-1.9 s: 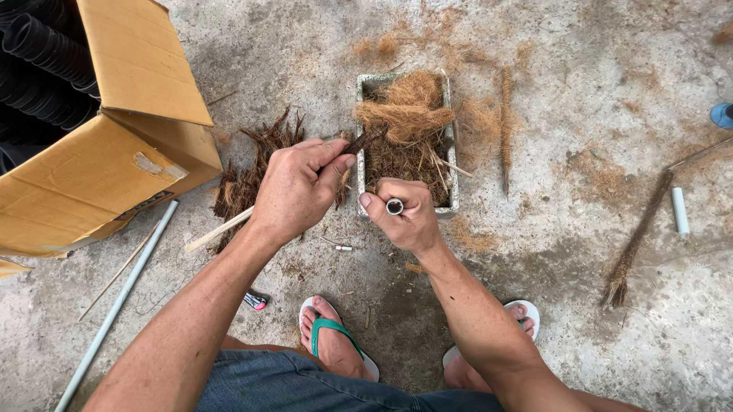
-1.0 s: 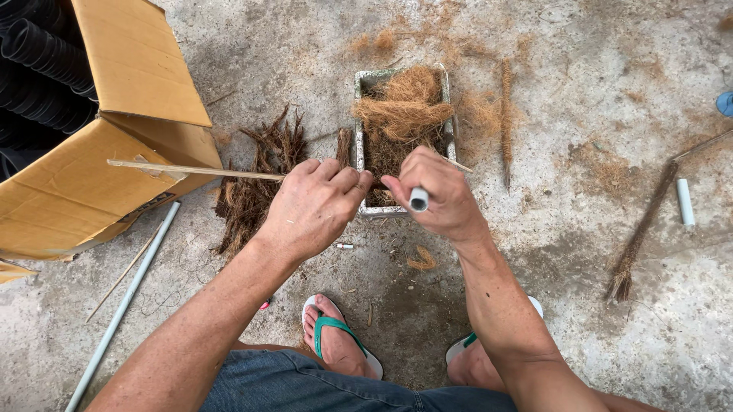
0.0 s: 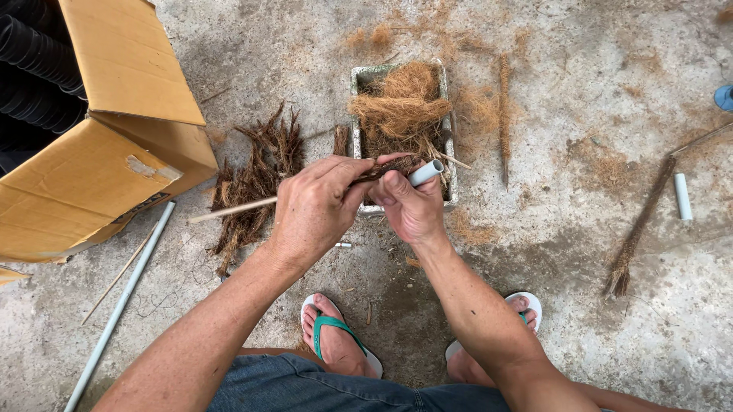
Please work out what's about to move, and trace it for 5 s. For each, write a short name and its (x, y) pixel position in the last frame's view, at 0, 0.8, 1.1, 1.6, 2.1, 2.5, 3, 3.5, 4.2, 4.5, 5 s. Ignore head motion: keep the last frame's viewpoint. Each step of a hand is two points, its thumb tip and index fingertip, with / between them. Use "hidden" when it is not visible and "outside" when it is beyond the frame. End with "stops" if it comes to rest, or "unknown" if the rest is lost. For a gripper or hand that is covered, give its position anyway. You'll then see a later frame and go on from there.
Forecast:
wooden stick wrapped with dark fiber: (307, 192) (319, 207) (321, 209) (349, 195) (406, 167) (394, 166) (391, 170) (387, 165) (382, 169) (378, 167) (387, 167)
short gray PVC pipe: (421, 175) (424, 178) (421, 180) (440, 166) (491, 135) (472, 137) (463, 140) (460, 133) (449, 136) (447, 134) (455, 137)
strip of dark brown fiber: hidden hidden hidden hidden hidden hidden hidden hidden hidden (268, 147) (242, 126)
left hand: (370, 186)/(369, 165) (384, 196)/(381, 172) (377, 197)/(378, 186) (357, 168)/(351, 144) (285, 175)/(280, 185) (302, 156)/(295, 154) (298, 153)/(298, 154) (260, 161)/(269, 165) (294, 155)/(284, 162) (278, 150)/(276, 150) (247, 132)/(245, 124)
right hand: (394, 177)/(383, 164) (395, 182)/(386, 171) (391, 179)/(397, 188) (409, 170)/(399, 165) (458, 135)/(452, 129) (444, 141)/(437, 137) (436, 143)/(432, 140) (435, 135)/(430, 133) (425, 140)/(420, 137) stops

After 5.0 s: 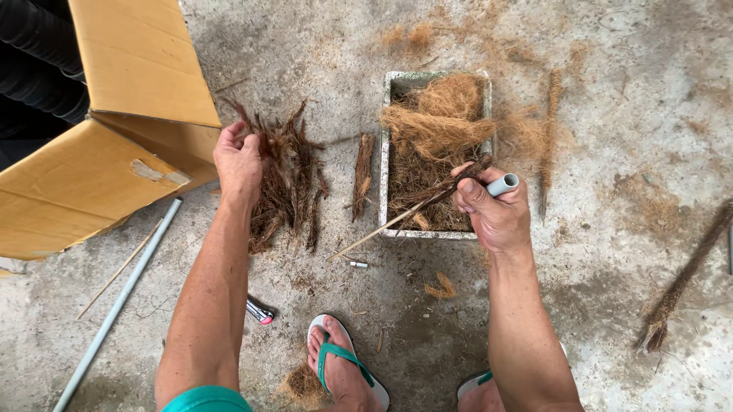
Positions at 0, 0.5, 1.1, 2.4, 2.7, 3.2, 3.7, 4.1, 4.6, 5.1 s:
wooden stick wrapped with dark fiber: (415, 209) (421, 218) (423, 239) (404, 253) (405, 250) (404, 246) (403, 250) (402, 245) (398, 244) (384, 244)
short gray PVC pipe: (500, 185) (519, 189) (523, 205) (483, 215) (478, 214) (474, 216) (469, 217) (467, 217) (462, 218) (448, 218)
strip of dark brown fiber: (251, 129) (234, 133) (355, 221) hidden hidden hidden hidden hidden hidden hidden
left hand: (256, 137)/(254, 128) (238, 131)/(235, 128) (356, 231)/(372, 226) (418, 273)/(420, 245) (418, 274)/(420, 249) (413, 267)/(416, 243) (417, 266)/(412, 250) (415, 256)/(408, 249) (412, 251)/(407, 243) (410, 246)/(397, 234)
right hand: (467, 185)/(458, 178) (484, 188)/(472, 178) (484, 208)/(470, 194) (441, 220)/(432, 206) (438, 222)/(427, 207) (433, 223)/(424, 207) (429, 225)/(419, 209) (428, 225)/(415, 212) (423, 219)/(417, 220) (411, 216)/(400, 206)

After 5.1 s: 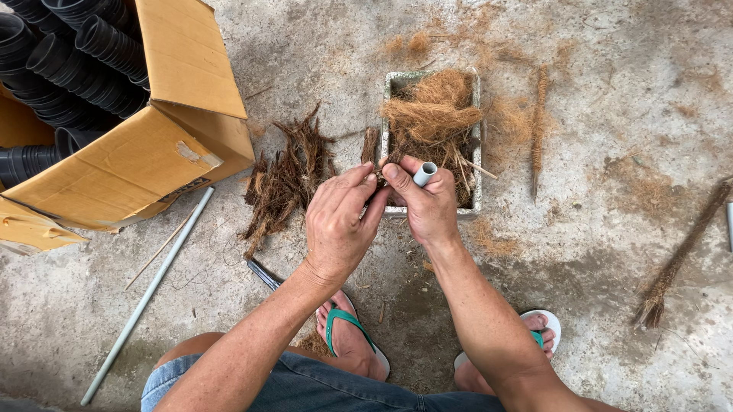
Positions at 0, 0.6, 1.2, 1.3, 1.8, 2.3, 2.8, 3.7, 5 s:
wooden stick wrapped with dark fiber: (366, 192) (357, 192) (328, 212) (324, 214) (334, 211) (333, 213) (333, 213) (329, 214) (330, 208)
short gray PVC pipe: (424, 175) (421, 177) (422, 176) (418, 176) (417, 175) (415, 177) (414, 178) (413, 189) (425, 176)
left hand: (387, 192)/(374, 178) (379, 190)/(373, 185) (377, 191)/(377, 183) (372, 192)/(374, 180) (383, 195)/(368, 166) (373, 220)/(378, 181) (366, 215)/(379, 194) (363, 196)/(370, 210) (379, 186)/(382, 168)
right hand: (391, 171)/(384, 166) (389, 173)/(381, 169) (388, 176)/(385, 177) (387, 177)/(382, 176) (385, 173)/(381, 173) (383, 180)/(380, 185) (382, 181)/(387, 194) (380, 192)/(374, 183) (400, 175)/(390, 159)

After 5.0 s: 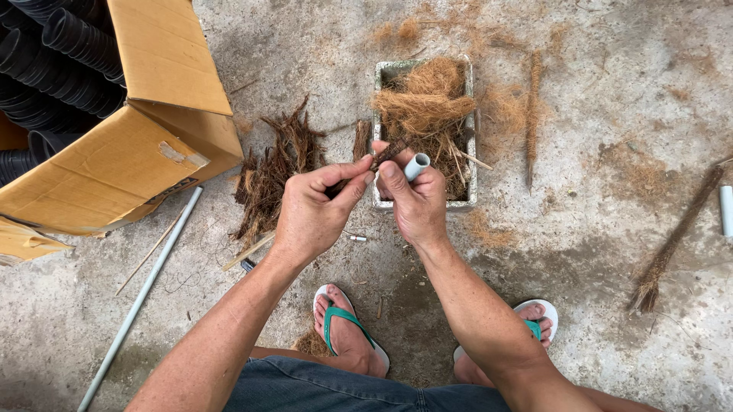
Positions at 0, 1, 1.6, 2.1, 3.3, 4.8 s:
wooden stick wrapped with dark fiber: (318, 205) (250, 193) (275, 210) (294, 217) (280, 209) (258, 210)
short gray PVC pipe: (415, 168) (369, 235) (408, 220) (430, 164) (421, 184) (355, 240)
left hand: (368, 180)/(370, 162) (302, 147)/(298, 132) (359, 201)/(360, 200) (383, 235)/(387, 232) (372, 220)/(373, 215) (326, 177)/(325, 178)
right hand: (389, 168)/(378, 152) (345, 225)/(367, 233) (375, 188)/(404, 204) (394, 171)/(424, 181) (384, 182)/(409, 186) (354, 227)/(359, 228)

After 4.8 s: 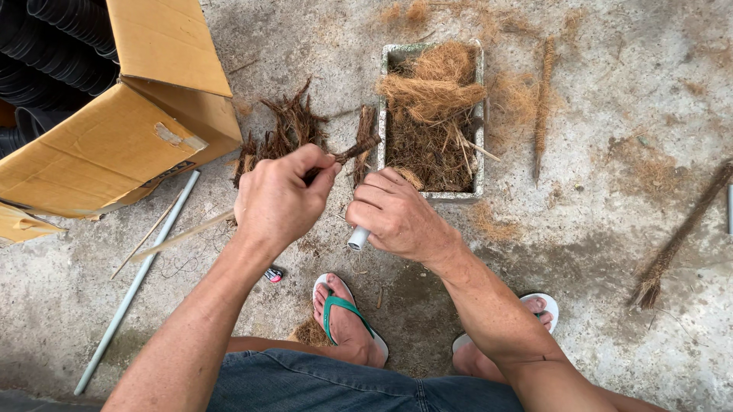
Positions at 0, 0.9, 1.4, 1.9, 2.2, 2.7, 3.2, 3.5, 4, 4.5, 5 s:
wooden stick wrapped with dark fiber: (261, 201) (279, 206) (295, 210) (300, 207) (294, 201) (282, 204) (254, 208) (267, 214) (284, 213) (291, 215) (309, 218)
short gray PVC pipe: (361, 235) (429, 189) (430, 172) (403, 180) (393, 201) (378, 215) (361, 241) (393, 231) (427, 190) (430, 185) (417, 172)
left hand: (333, 169)/(331, 169) (364, 212)/(357, 215) (376, 219)/(364, 223) (359, 181)/(351, 165) (352, 170)/(347, 164) (346, 171)/(340, 172) (337, 170)/(332, 170) (358, 197)/(348, 203) (380, 218)/(366, 203) (364, 225)/(371, 222) (382, 235)/(377, 236)
right hand: (360, 221)/(365, 222) (384, 196)/(410, 194) (394, 197)/(424, 188) (375, 178)/(383, 188) (365, 194)/(381, 205) (358, 209)/(377, 215) (360, 234)/(360, 228) (372, 216)/(386, 220) (394, 197)/(415, 197) (395, 199)/(423, 198) (397, 201)/(415, 195)

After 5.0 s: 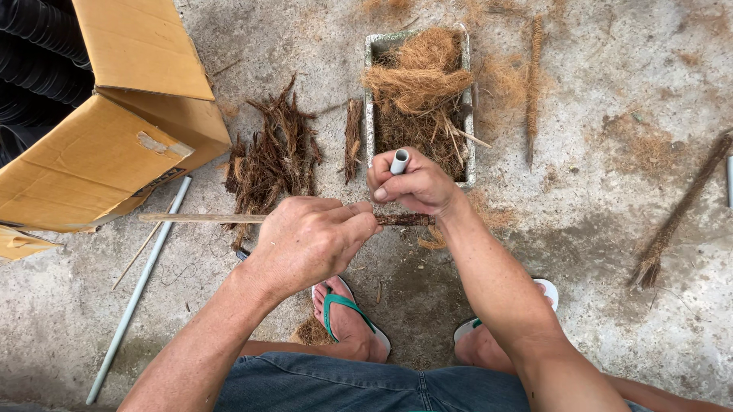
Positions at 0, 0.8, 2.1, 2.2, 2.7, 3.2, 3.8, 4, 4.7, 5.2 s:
wooden stick wrapped with dark fiber: (289, 219) (257, 204) (229, 198) (224, 206) (251, 216) (283, 218) (275, 200) (259, 199) (276, 215) (272, 194)
short gray PVC pipe: (400, 164) (386, 187) (366, 231) (358, 241) (382, 222) (398, 159) (376, 177) (357, 218) (403, 165) (376, 195)
left hand: (365, 231)/(359, 232) (314, 166)/(296, 175) (296, 164)/(280, 172) (298, 167)/(285, 173) (335, 206)/(338, 208) (364, 222)/(350, 224) (322, 179)/(310, 181) (308, 165)/(300, 172) (347, 227)/(345, 229) (319, 169)/(309, 171)
right hand: (381, 195)/(399, 187) (352, 194)/(376, 204) (347, 231)/(363, 232) (341, 233)/(351, 237) (350, 207)/(374, 212) (372, 180)/(394, 181) (350, 183)/(366, 199) (329, 215)/(353, 221) (370, 192)/(398, 186) (344, 199)/(364, 209)

